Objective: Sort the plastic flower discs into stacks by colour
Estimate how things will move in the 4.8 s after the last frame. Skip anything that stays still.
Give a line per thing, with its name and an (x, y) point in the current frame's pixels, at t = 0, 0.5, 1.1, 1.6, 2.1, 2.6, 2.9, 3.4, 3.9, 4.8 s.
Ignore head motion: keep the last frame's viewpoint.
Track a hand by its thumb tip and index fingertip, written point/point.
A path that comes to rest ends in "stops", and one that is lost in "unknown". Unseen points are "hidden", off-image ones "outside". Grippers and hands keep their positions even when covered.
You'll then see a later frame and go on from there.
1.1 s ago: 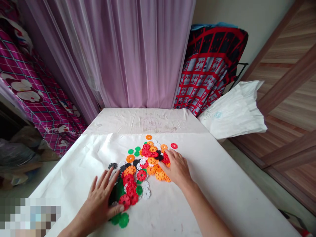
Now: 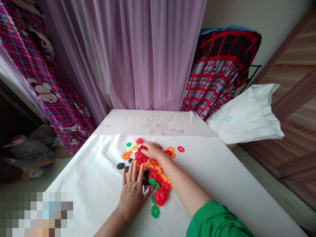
pile of multicoloured flower discs: (149, 171) (147, 169) (145, 171) (148, 164) stops
red flower disc: hidden hidden hidden hidden hidden (163, 198) (166, 199) (166, 199) (186, 168) (187, 171)
left hand: (149, 188)/(142, 166) (138, 148)/(137, 141) (122, 169)/(114, 156) (141, 200)/(137, 172) (147, 196)/(140, 174) (150, 207)/(156, 192) (141, 188)/(141, 176) (123, 175)/(124, 168) (123, 171)/(125, 164) (122, 168)/(123, 162)
right hand: (143, 150)/(141, 146) (155, 193)/(160, 171) (142, 214)/(138, 185) (165, 149)/(167, 145) (169, 178)/(166, 168) (167, 195)/(161, 195) (178, 186)/(170, 182) (164, 203)/(163, 193) (185, 169)/(183, 167) (163, 184)/(163, 179)

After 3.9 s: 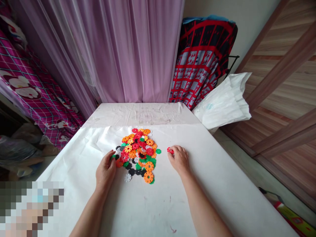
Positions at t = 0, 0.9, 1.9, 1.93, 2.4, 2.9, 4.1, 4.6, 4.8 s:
orange flower disc: (149, 167) (149, 165) (183, 151) (183, 150) (185, 152) (185, 149) stops
orange flower disc: (149, 177) (149, 177) (149, 177) (149, 177) (149, 177) (149, 177) (149, 177) (150, 174) (167, 156)
right hand: (171, 152)/(169, 151) (150, 166)/(150, 162) (187, 151)/(187, 151) (187, 151)/(187, 152) (190, 152)/(189, 151) (186, 151)/(184, 149) (163, 158)/(160, 158) (149, 175)/(147, 172) (166, 157)/(165, 155)

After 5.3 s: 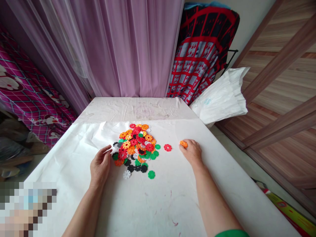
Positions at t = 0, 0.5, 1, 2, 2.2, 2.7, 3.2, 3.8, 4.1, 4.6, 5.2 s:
red flower disc: (168, 147) (168, 147) (168, 147) (168, 147) (168, 147) (164, 143) stops
orange flower disc: (185, 145) (185, 145) (185, 145) (185, 145) (185, 145) (185, 145) (179, 148) stops
orange flower disc: (183, 143) (178, 144) (178, 145) (182, 144) (180, 144) (182, 144) (179, 147) stops
green flower disc: (152, 174) (152, 174) (152, 174) (152, 174) (152, 174) (152, 174) (152, 174) (152, 174) (152, 174) (152, 174) (154, 165)
right hand: (182, 145)/(182, 142) (178, 147)/(177, 143) (178, 147)/(176, 143) (181, 146)/(180, 143) (178, 146)/(176, 143) (165, 147)/(159, 144) (179, 148)/(177, 145) (176, 147)/(173, 145) (176, 146)/(173, 146) (156, 152)/(153, 153) (156, 166)/(154, 165)

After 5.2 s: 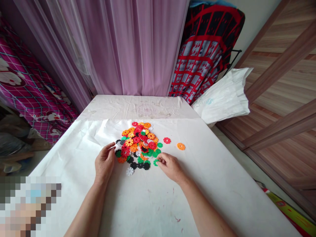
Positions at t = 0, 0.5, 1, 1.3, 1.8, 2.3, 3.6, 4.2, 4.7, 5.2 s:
green flower disc: (157, 163) (159, 132) stops
green flower disc: (160, 145) (160, 145) (160, 145) (160, 145) (159, 131) (159, 132) (152, 126) (159, 131) stops
right hand: (158, 164)/(157, 163) (160, 132)/(159, 131) (163, 145)/(160, 142) (161, 146)/(159, 144) (160, 130)/(159, 131) (159, 132)/(159, 130) (152, 126)/(149, 126) (161, 130)/(159, 130) (159, 135)/(158, 131) (154, 145)/(155, 141)

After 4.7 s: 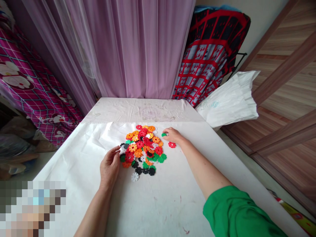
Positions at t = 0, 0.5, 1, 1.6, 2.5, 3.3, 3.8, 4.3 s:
red flower disc: (155, 146) (155, 146) (157, 152) (158, 149) (171, 144) stops
white flower disc: hidden hidden hidden hidden (154, 145) (154, 144) (155, 145) (172, 159)
right hand: (163, 138)/(162, 134) (159, 149)/(160, 145) (157, 155)/(153, 146) (159, 151)/(157, 143) (171, 147)/(170, 137) (156, 148)/(149, 142) (156, 148)/(152, 147) (171, 156)/(168, 154)

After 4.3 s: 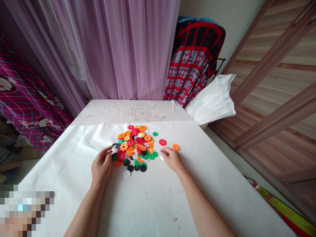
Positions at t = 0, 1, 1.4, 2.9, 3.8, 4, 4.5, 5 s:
white flower disc: (147, 144) (147, 144) (166, 153) (162, 156) stops
green flower disc: (155, 154) (155, 154) (155, 154) (155, 154) (155, 134) stops
right hand: (162, 153)/(159, 152) (149, 145)/(146, 145) (167, 150)/(165, 150) (157, 157)/(153, 151) (156, 135)/(155, 131) (158, 134)/(156, 132) (153, 152)/(150, 152) (143, 154)/(143, 152)

